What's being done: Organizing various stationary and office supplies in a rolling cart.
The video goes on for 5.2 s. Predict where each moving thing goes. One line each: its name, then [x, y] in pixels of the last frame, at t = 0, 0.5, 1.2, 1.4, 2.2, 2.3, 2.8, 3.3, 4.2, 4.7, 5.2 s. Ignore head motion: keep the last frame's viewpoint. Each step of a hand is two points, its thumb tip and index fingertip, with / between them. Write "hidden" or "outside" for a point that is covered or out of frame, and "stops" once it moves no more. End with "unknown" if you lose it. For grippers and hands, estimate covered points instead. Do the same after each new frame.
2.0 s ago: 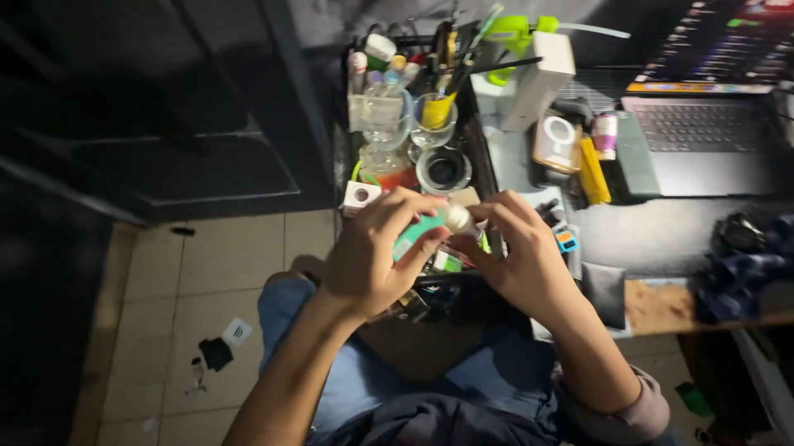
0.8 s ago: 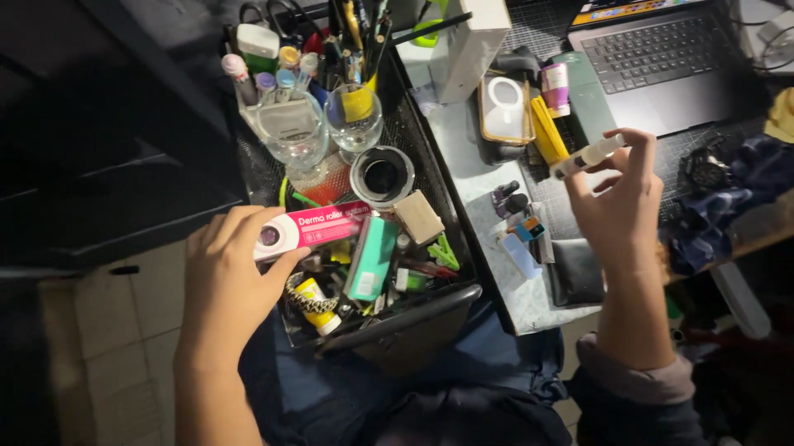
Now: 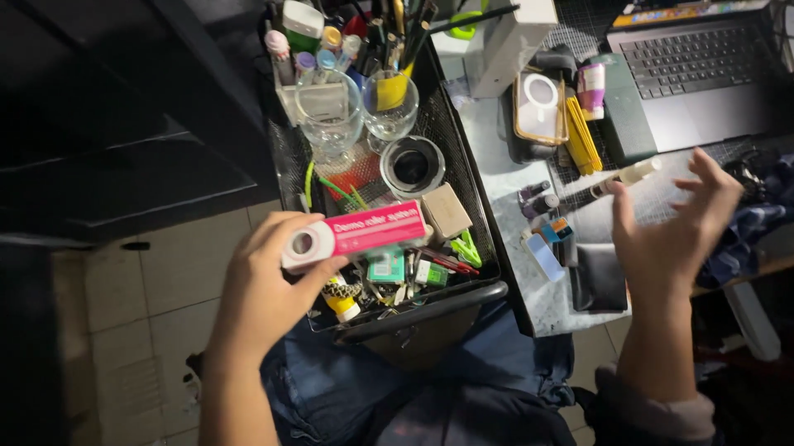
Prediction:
pink derma roller box: [355, 234] [378, 239] [377, 240] [378, 241] [376, 236] [375, 237] [375, 235] [370, 242] [386, 241] [384, 173] [339, 210]
bunch of small dark bottles: [537, 199] [552, 208] [500, 93] [434, 85] [407, 113] stops
small black box: [587, 235] [587, 235] [587, 235] [587, 235] [587, 235] [587, 235] [587, 235] [587, 235] [603, 197] [579, 215] [544, 207]
small white-capped vial: hidden hidden hidden hidden hidden hidden hidden hidden hidden [460, 233] [441, 230]
left hand: [342, 258]/[315, 219] [366, 265]/[339, 219] [366, 269]/[337, 227] [366, 269]/[336, 226] [369, 264]/[339, 223] [366, 263]/[336, 223] [371, 277]/[335, 209] [376, 272]/[354, 215] [395, 265]/[377, 212] [404, 208]/[388, 142] [345, 234]/[345, 182]
right hand: [615, 190]/[692, 158] [541, 213]/[562, 179] [472, 112]/[483, 80] [420, 106]/[414, 72] [419, 98]/[406, 79] [426, 98]/[418, 79] [529, 142]/[536, 121] [561, 257]/[566, 213] [598, 221]/[608, 165] [566, 226]/[572, 197] [447, 242]/[440, 225]

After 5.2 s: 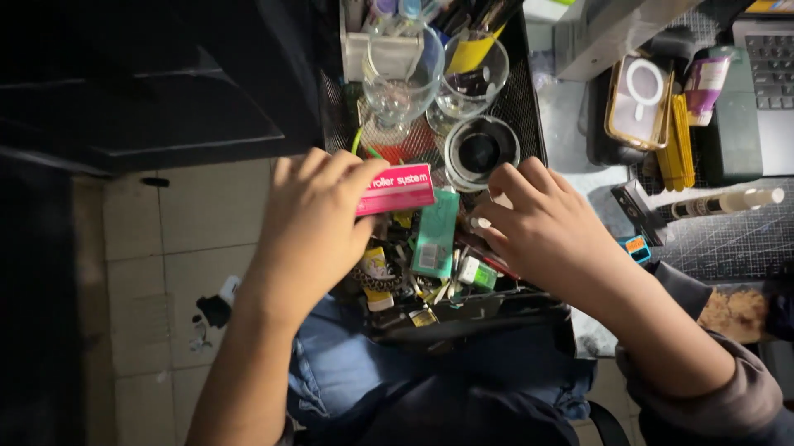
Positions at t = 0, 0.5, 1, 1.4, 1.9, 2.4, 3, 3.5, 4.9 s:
pink derma roller box: [372, 192] [372, 196] [374, 196] [366, 168] [361, 193] [341, 192] stops
small white-capped vial: [481, 223] [454, 55] [441, 76] [441, 76] [441, 76] [441, 76] [441, 76] [441, 76] hidden
green bottle with white cap: [478, 273] [478, 273] [478, 273] [478, 273] [461, 281] [484, 237] [453, 176] [448, 237] [448, 237]
black Implora tube: [423, 317] [423, 317] [423, 317] [423, 317] [423, 317] [423, 317] [420, 323] [418, 329] [341, 293]
left hand: [376, 218]/[381, 163] [386, 222]/[385, 163] [377, 216]/[386, 158] [376, 204]/[365, 142] [374, 224]/[372, 167] [357, 354]/[326, 323] [418, 334]/[423, 316] [421, 369]/[428, 345] [280, 365]/[264, 339]
right hand: [484, 235]/[479, 215] [474, 59]/[492, 48] [502, 70]/[514, 64] [489, 248]/[473, 228] [460, 303]/[463, 267] [494, 268]/[494, 227] [476, 184]/[488, 135] [493, 298]/[497, 304] [332, 310]/[329, 297]

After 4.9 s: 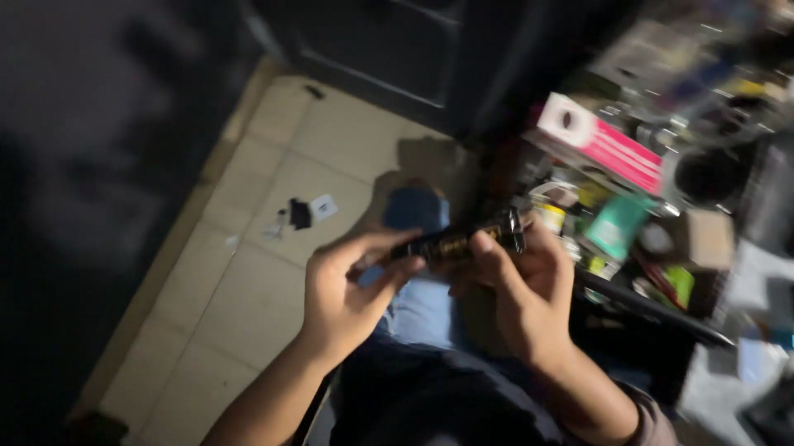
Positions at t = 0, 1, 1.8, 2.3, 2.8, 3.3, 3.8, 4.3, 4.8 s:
black Implora tube: [459, 242] [398, 196] [406, 228] [418, 212] [403, 225] [400, 229] [381, 217] [388, 217] [395, 219]
left hand: [417, 262]/[412, 235] [361, 242]/[350, 219] [335, 367]/[268, 328] [390, 346]/[308, 349] [392, 317]/[320, 357] [392, 315]/[325, 348] [375, 297]/[308, 316] [378, 300]/[310, 313] [384, 294]/[319, 311]
right hand: [485, 242]/[483, 232] [389, 209]/[379, 206] [390, 249]/[382, 150] [390, 229]/[381, 137] [374, 233]/[351, 167] [374, 234]/[354, 190] [362, 235]/[334, 192] [365, 235]/[337, 192] [374, 233]/[348, 191]

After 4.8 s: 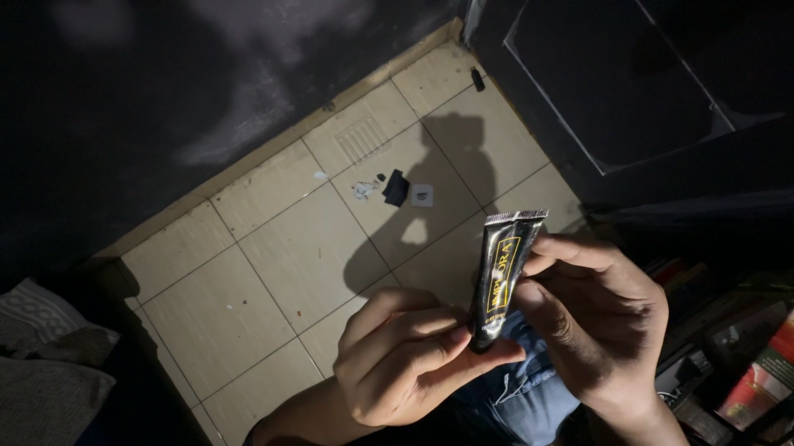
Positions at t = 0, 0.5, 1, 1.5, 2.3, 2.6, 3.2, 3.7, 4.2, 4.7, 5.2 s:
black Implora tube: [502, 275] [534, 270] [463, 167] [459, 216] stops
small teal wrapper: hidden hidden hidden hidden hidden hidden outside [580, 282] hidden hidden hidden
left hand: [518, 356]/[464, 328] [475, 324]/[475, 309] [440, 209]/[425, 239] [427, 226]/[425, 222] outside outside outside [557, 296]/[561, 299] [431, 156]/[411, 148] outside outside
right hand: [532, 294]/[540, 246] [505, 308]/[509, 283] [555, 253]/[538, 220] [520, 338]/[509, 323] outside outside outside [658, 433]/[661, 401] outside outside outside

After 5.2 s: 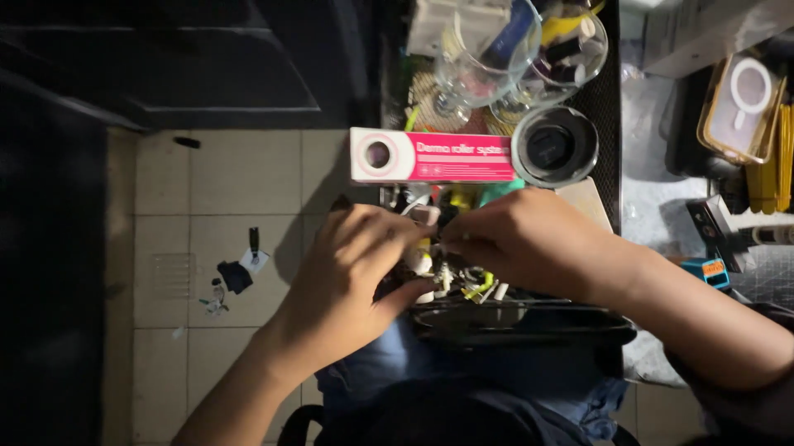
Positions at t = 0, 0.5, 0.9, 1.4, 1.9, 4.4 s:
pink derma roller box: [432, 156] [432, 156] [432, 156] [432, 156] [432, 156] [378, 188]
small dark square case: hidden [467, 218] [524, 228] [524, 223] [502, 247] hidden
left hand: [429, 286]/[434, 219] [452, 262]/[442, 207] [508, 251]/[498, 196] [510, 240]/[502, 192] [498, 279]/[503, 235] [355, 223]/[318, 168]
right hand: [459, 258]/[442, 244] [508, 193]/[500, 186] [583, 165]/[572, 165] [589, 226]/[628, 168] [522, 272]/[510, 233] unknown

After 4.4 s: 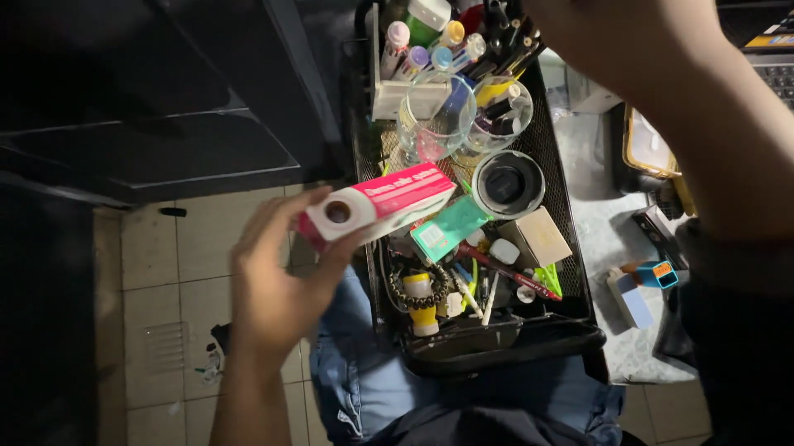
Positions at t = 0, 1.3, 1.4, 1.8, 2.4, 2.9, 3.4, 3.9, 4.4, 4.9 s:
teal cardboard box: [449, 228] [462, 227] [461, 225] [432, 235] [425, 240] [432, 236] [432, 234] [435, 230] [430, 242] [417, 256]
pink derma roller box: [376, 204] [718, 120] [737, 117] [666, 97] [628, 109] [640, 96] stops
small white paper slip: hidden hidden hidden hidden hidden hidden hidden [534, 114] [516, 140] [484, 238]
left hand: [357, 236]/[328, 191] [459, 254]/[448, 213] [452, 248]/[445, 215] [425, 255]/[415, 224] [420, 258]/[411, 222] [430, 254]/[415, 221] [431, 252]/[415, 222] [433, 248]/[415, 217] [436, 257]/[415, 219] [464, 240]/[467, 235]

